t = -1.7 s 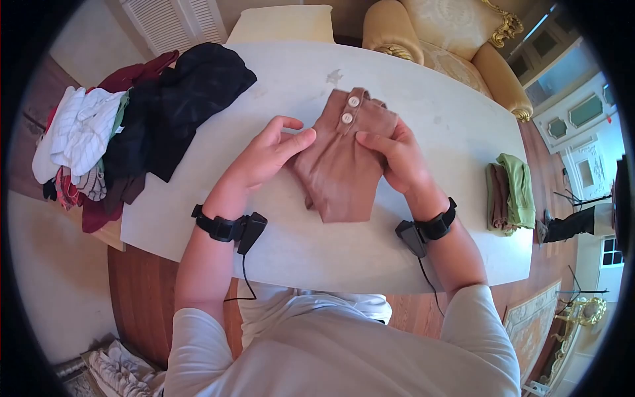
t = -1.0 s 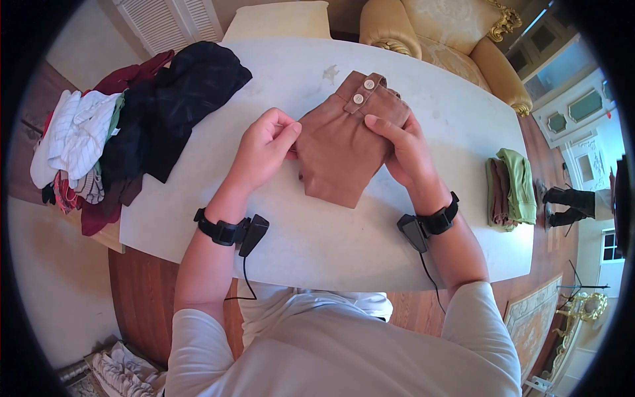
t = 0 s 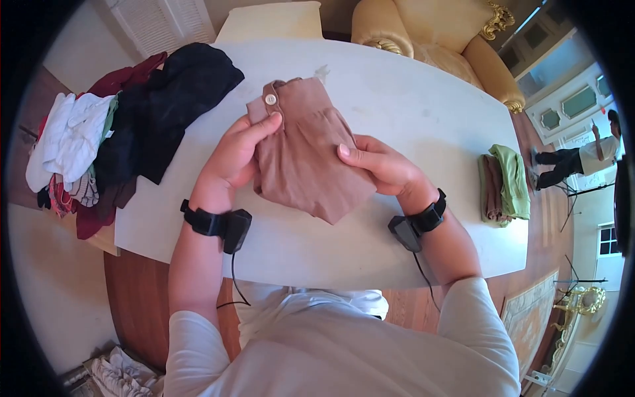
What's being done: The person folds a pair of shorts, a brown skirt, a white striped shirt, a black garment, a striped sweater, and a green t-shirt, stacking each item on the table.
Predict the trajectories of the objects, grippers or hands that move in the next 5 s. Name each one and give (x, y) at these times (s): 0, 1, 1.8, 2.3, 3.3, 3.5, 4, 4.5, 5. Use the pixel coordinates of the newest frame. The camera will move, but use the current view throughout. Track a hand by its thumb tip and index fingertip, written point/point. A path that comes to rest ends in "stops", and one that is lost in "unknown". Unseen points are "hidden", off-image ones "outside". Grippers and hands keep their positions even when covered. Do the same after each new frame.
brown buttoned shorts: (308, 154) (296, 119) (311, 215) (394, 242) (478, 226) (555, 270) (434, 190) (366, 137) (357, 148)
left hand: (278, 112)/(291, 103) (249, 98)/(257, 86) (301, 177)/(325, 161) (313, 183)/(322, 179) (306, 148)/(314, 153) (312, 151)/(319, 154) (309, 152)/(324, 150) (313, 161)/(323, 134) (314, 141)/(323, 130)
right hand: (337, 146)/(318, 146) (329, 151)/(323, 128) (318, 221)/(292, 186) (411, 236)/(411, 217) (490, 231)/(490, 208) (565, 269)/(574, 250) (455, 188)/(457, 153) (387, 132)/(393, 100) (403, 125)/(391, 103)

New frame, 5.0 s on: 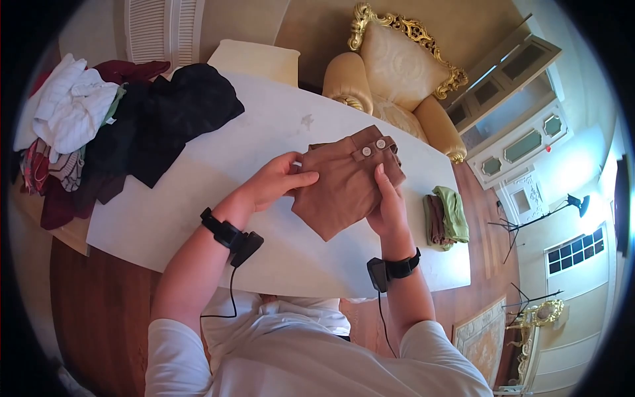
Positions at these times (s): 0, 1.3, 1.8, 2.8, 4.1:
brown buttoned shorts: (344, 181) (333, 217) (328, 208) (342, 168) (330, 161)
left hand: (315, 171)/(316, 166) (323, 210)/(334, 202) (317, 199)/(333, 187) (314, 179)/(327, 160) (318, 175)/(326, 150)
right hand: (381, 166)/(370, 151) (360, 176)/(344, 172) (354, 218)/(338, 195) (354, 199)/(354, 176) (369, 189)/(348, 184)

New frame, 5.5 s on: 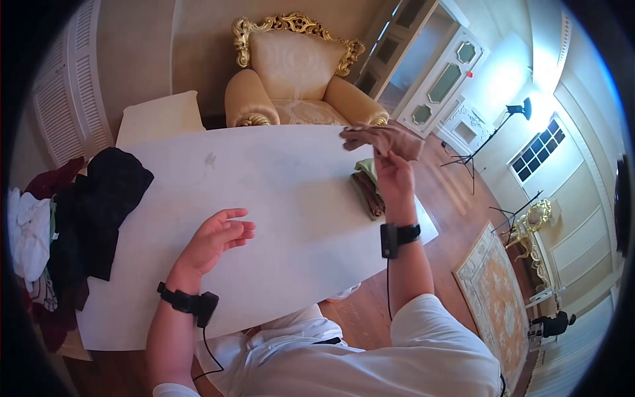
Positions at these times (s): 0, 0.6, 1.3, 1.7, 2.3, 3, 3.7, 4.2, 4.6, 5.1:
brown buttoned shorts: (384, 139) (390, 170) (384, 179) stops
left hand: (241, 225)/(246, 213) (240, 225)/(246, 215) (230, 218)/(237, 213) (215, 210)/(221, 207) (216, 208)/(223, 207) (222, 212)/(224, 202) (202, 204)/(198, 198) (202, 208)/(202, 201) (203, 208)/(203, 203) (156, 219)/(156, 215)
right hand: (390, 152)/(389, 143) (394, 186)/(392, 182) (417, 168)/(416, 163) (378, 167)/(382, 159) (382, 186)/(375, 170) (363, 176)/(362, 160) (206, 187)/(205, 176) (202, 192)/(196, 192) (198, 192)/(196, 192) (196, 194)/(195, 192)

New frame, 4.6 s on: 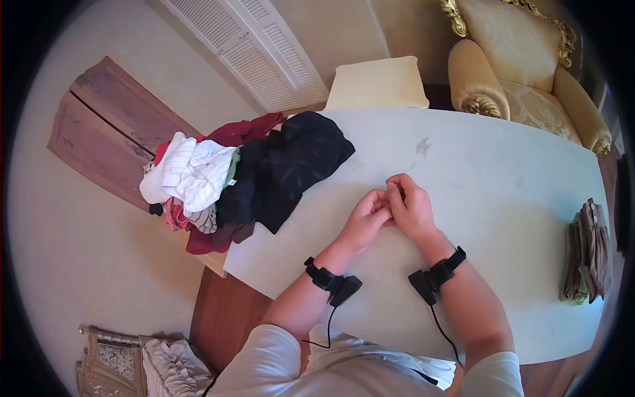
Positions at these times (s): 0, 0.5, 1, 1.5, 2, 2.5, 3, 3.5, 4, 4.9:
white striped shirt: (196, 171) (196, 171) (196, 171) (196, 171) (196, 171) (196, 171) (198, 172) (200, 171) (206, 179) (291, 205)
left hand: (393, 207)/(397, 199) (343, 196)/(344, 192) (293, 212)/(287, 203) (293, 209)/(286, 199) (258, 193)/(257, 187) (216, 195)/(203, 192) (219, 191)/(207, 184) (221, 193)/(217, 191) (238, 193)/(238, 189) (374, 211)/(366, 212)

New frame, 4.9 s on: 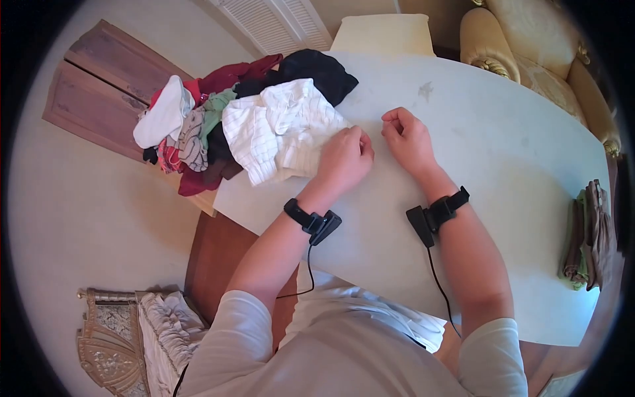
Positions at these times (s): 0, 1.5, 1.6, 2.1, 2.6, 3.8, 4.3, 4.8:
white striped shirt: (283, 131) (322, 124) (322, 122) (330, 111) (329, 103) (310, 117) (310, 119) (310, 122)
left hand: (371, 144)/(362, 145) (386, 95)/(389, 103) (386, 99)/(393, 104) (386, 101)/(395, 106) (389, 102)/(399, 108) (366, 90)/(375, 100) (389, 104)/(384, 112) (384, 113)/(382, 110)
right hand: (389, 125)/(387, 121) (400, 108)/(404, 96) (398, 110)/(401, 96) (394, 113)/(389, 100) (399, 111)/(395, 98) (387, 115)/(394, 107) (391, 127)/(396, 109) (392, 130)/(394, 109)

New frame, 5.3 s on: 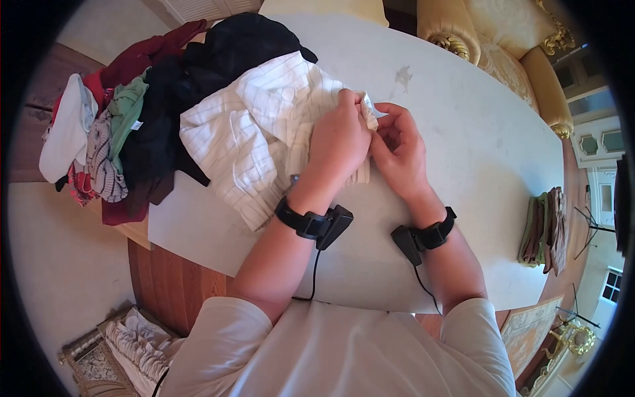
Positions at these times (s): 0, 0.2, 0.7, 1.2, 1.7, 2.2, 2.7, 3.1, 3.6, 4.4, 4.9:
white striped shirt: (266, 129) (265, 129) (293, 120) (305, 143) (322, 171) (396, 370) hidden (441, 158) (413, 203) (416, 164) (368, 217)
left hand: (360, 107)/(356, 106) (360, 104)/(359, 104) (337, 147)/(312, 127) (281, 207)/(281, 156) (272, 213)/(267, 176) (190, 356)/(195, 323) unknown
right hand: (372, 134)/(377, 109) (371, 135)/(375, 107) (397, 112)/(393, 107) (358, 169)/(360, 154) (352, 202)/(340, 174) (525, 319)/(541, 298) unknown

